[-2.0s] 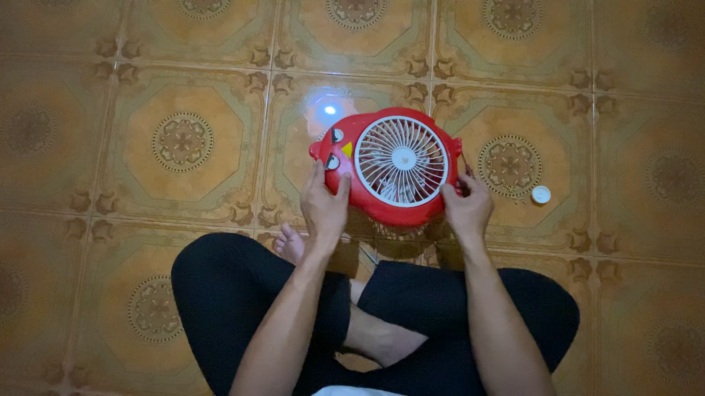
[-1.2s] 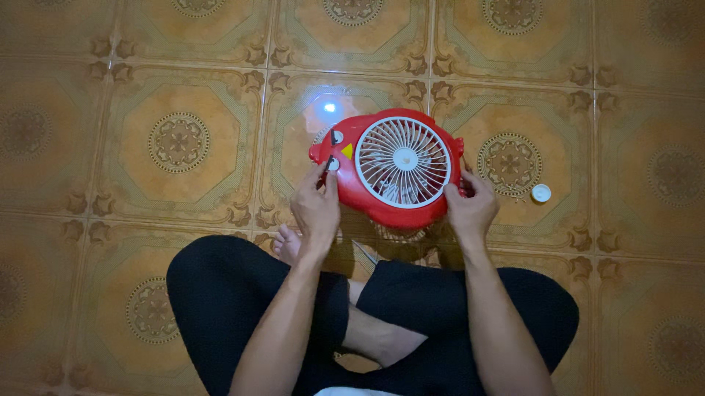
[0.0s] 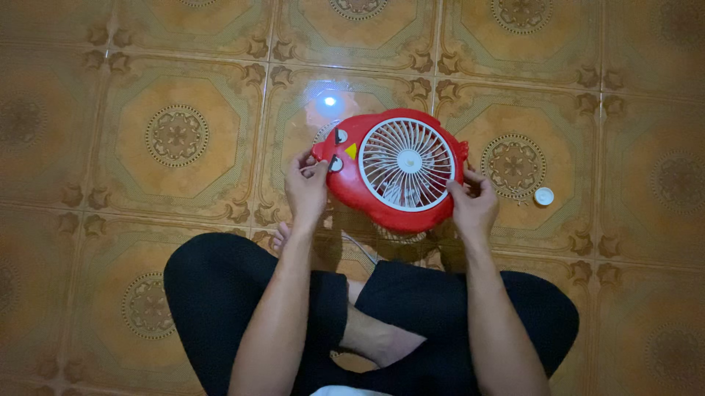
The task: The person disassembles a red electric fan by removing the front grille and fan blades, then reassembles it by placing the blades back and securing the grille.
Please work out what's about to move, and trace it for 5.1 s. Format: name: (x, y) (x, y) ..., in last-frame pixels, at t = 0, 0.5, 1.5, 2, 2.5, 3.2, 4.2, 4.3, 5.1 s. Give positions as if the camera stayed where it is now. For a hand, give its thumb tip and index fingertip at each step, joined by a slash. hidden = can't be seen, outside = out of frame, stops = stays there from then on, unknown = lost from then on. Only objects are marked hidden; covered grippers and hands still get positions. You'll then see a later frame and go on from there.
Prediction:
red bird-face front cover with white grille: (399, 165) (398, 170) (398, 156) (398, 153) (396, 154) (397, 153) (393, 154) stops
left hand: (325, 162)/(313, 150) (321, 160)/(309, 164) (432, 229)/(432, 194) (432, 225)/(429, 191) (437, 226)/(424, 186) (437, 223)/(425, 186) (434, 224)/(423, 198) stops
right hand: (452, 182)/(464, 175) (456, 184)/(464, 178) (467, 184)/(460, 184) (475, 184)/(461, 184) (480, 184)/(460, 181) (482, 185)/(460, 180) (471, 183)/(453, 179) stops

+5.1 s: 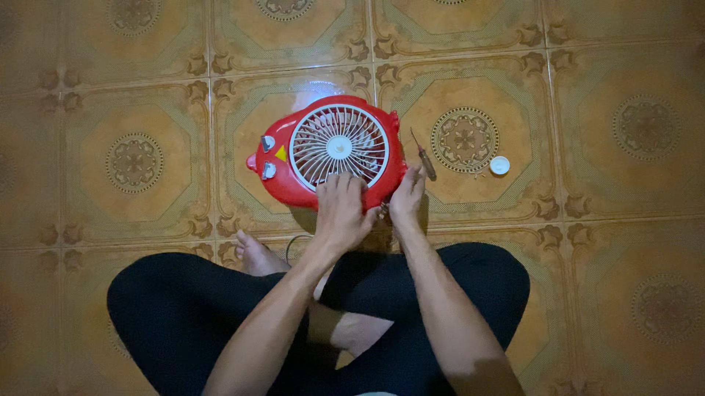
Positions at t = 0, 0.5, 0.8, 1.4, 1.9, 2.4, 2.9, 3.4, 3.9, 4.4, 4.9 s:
red bird-face front cover with white grille: (332, 150) (331, 149) (332, 144) (324, 145) (294, 162) (295, 147) hidden hidden hidden hidden hidden
red rear fan housing with motor: hidden hidden hidden (375, 125) (326, 133) (330, 129) (322, 136) (325, 139) (330, 139) (334, 137) (336, 135)
white three-blade propeller: hidden hidden hidden hidden (319, 136) (325, 134) (320, 139) (324, 143) (327, 145) (331, 144) (333, 141)
gray power cord: (292, 241) hidden hidden hidden (400, 166) (415, 161) (406, 164) (406, 182) (406, 198) (411, 202) (412, 199)
left hand: (376, 210)/(364, 188) (374, 213)/(360, 186) (369, 208)/(356, 187) (354, 178)/(345, 175) (340, 185)/(338, 170) (335, 192)/(300, 179) (305, 193)/(297, 185) (304, 201)/(297, 189) (305, 204)/(300, 192) (308, 203)/(301, 191) (311, 202)/(307, 191)
right hand: (417, 166)/(406, 162) (394, 163)/(390, 168) (395, 164)/(397, 159) (372, 179)/(392, 156) (374, 196)/(362, 172) (362, 201)/(364, 183) (366, 198)/(372, 183) (367, 197)/(372, 190) (369, 197)/(373, 196) (375, 196)/(379, 191) (381, 194)/(392, 173)

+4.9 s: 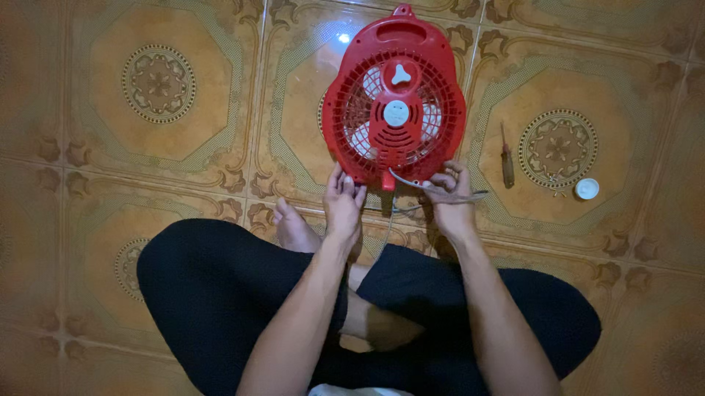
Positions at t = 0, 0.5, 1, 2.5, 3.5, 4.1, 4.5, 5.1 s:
red rear fan housing with motor: (394, 106) (400, 109) (400, 110) (391, 127) (395, 130) (397, 126) (397, 129) (397, 134)
white three-blade propeller: (389, 112) (395, 118) (395, 120) (385, 135) (394, 140) (400, 139) (404, 146) (405, 149)
gray power cord: (454, 197) (452, 210) (455, 206) (457, 179) (449, 175) (450, 168) (450, 167) (453, 177)
left hand: (347, 177)/(343, 161) (349, 180)/(344, 165) (352, 181)/(348, 165) (325, 135)/(320, 132) (379, 136)/(343, 114) (437, 167)/(395, 105) (435, 179)/(392, 109) (426, 150)/(391, 109)
right hand: (426, 186)/(444, 166) (425, 188)/(445, 165) (427, 190)/(445, 170) (452, 159)/(460, 151) (453, 150)/(461, 151) (459, 148)/(455, 145) (464, 149)/(452, 139) (460, 149)/(438, 141)

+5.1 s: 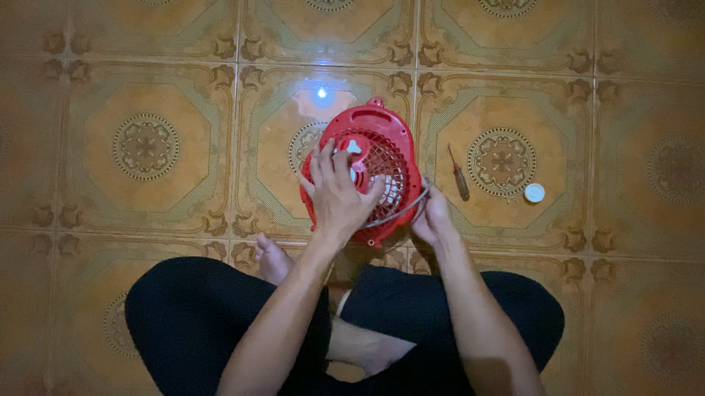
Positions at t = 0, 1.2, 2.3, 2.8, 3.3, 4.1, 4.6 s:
red bird-face front cover with white grille: hidden (397, 167) (396, 164) (385, 158) (405, 149) (431, 131) (438, 136)
red rear fan housing with motor: (362, 171) (349, 165) (345, 169) (326, 171) (322, 155) (325, 143) (328, 128)
white three-blade propeller: (371, 183) hidden hidden (333, 156) (334, 162) (334, 146) (333, 131)
gray power cord: (416, 201) (402, 197) (401, 202) (393, 196) (407, 208) (429, 200) (429, 207)
left hand: (385, 180)/(350, 150) (380, 192)/(377, 172) (362, 183)/(358, 180) (343, 170)/(327, 169) (330, 168)/(303, 166) (283, 162)/(279, 166) (274, 159)/(273, 156)
right hand: (422, 177)/(402, 173) (410, 182)/(405, 169) (417, 186)/(412, 167) (412, 188)/(422, 168) (435, 181)/(449, 157) (461, 176)/(487, 152) (468, 170)/(507, 160)

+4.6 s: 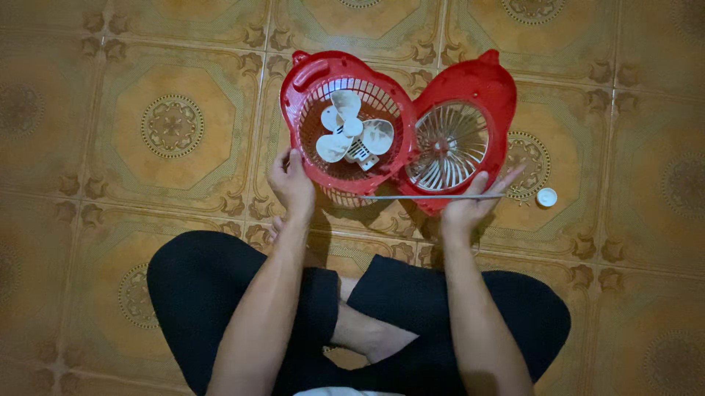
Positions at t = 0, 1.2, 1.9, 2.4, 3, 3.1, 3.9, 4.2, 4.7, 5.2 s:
red bird-face front cover with white grille: (457, 136) (457, 142) (461, 148) (524, 144) (541, 123) (544, 126) stops
red rear fan housing with motor: (348, 124) (360, 126) (360, 126) (360, 126) (360, 126) (360, 126) (360, 126) (360, 126) (360, 126) (353, 140)
white three-blade propeller: (352, 128) (364, 126) (364, 126) (364, 126) (364, 126) (364, 126) (364, 126) (364, 126) (364, 126) (355, 144)
gray power cord: (452, 197) (436, 216) (622, 229) (622, 229) (622, 229) (622, 229) (622, 229) (622, 229) (622, 229) (423, 272)
left hand: (293, 150)/(292, 148) (500, 199)/(484, 182) (492, 206)/(496, 199) (485, 174)/(476, 149) (487, 129)/(482, 101) (484, 130)/(478, 105) (496, 129)/(487, 103) (496, 131)/(485, 103) (492, 170)/(485, 139) (388, 207)/(396, 185)
right hand: (485, 171)/(525, 164) (484, 202)/(483, 194) (496, 191)/(494, 178) (579, 204)/(578, 192) (598, 170)/(600, 163) (596, 174)/(605, 161) (587, 180)/(610, 161) (592, 176)/(618, 161) (536, 156)/(554, 139) (430, 183)/(433, 161)

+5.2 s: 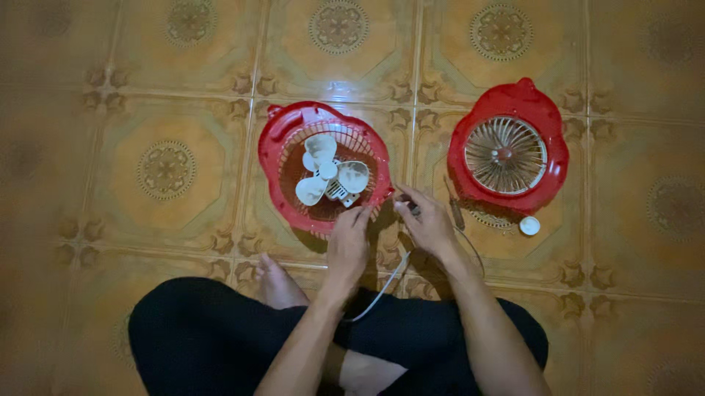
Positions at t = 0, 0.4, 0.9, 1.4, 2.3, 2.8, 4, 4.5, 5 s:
red rear fan housing with motor: (325, 167) (340, 172) (345, 196) (347, 210) stops
white three-blade propeller: (327, 171) (342, 179) (352, 204) (355, 216) (363, 221) (364, 223) (367, 214) (368, 198) (372, 200)
gray power cord: (388, 284) (373, 289) (372, 293) (372, 307) stops
left hand: (363, 227)/(368, 206) (348, 246)/(357, 230) (354, 265)/(359, 259) (343, 215)/(347, 211) (365, 202)/(352, 224) (364, 203)/(352, 227) (351, 202)/(362, 211) (352, 199)/(366, 201) (356, 203)/(353, 190)
right hand: (398, 202)/(401, 182) (396, 197)/(413, 176) (390, 200)/(398, 183) (378, 212)/(381, 207) (373, 216)/(376, 225) (370, 215)/(377, 228) (375, 204)/(378, 205) (376, 208)/(381, 198) (388, 202)/(382, 187)

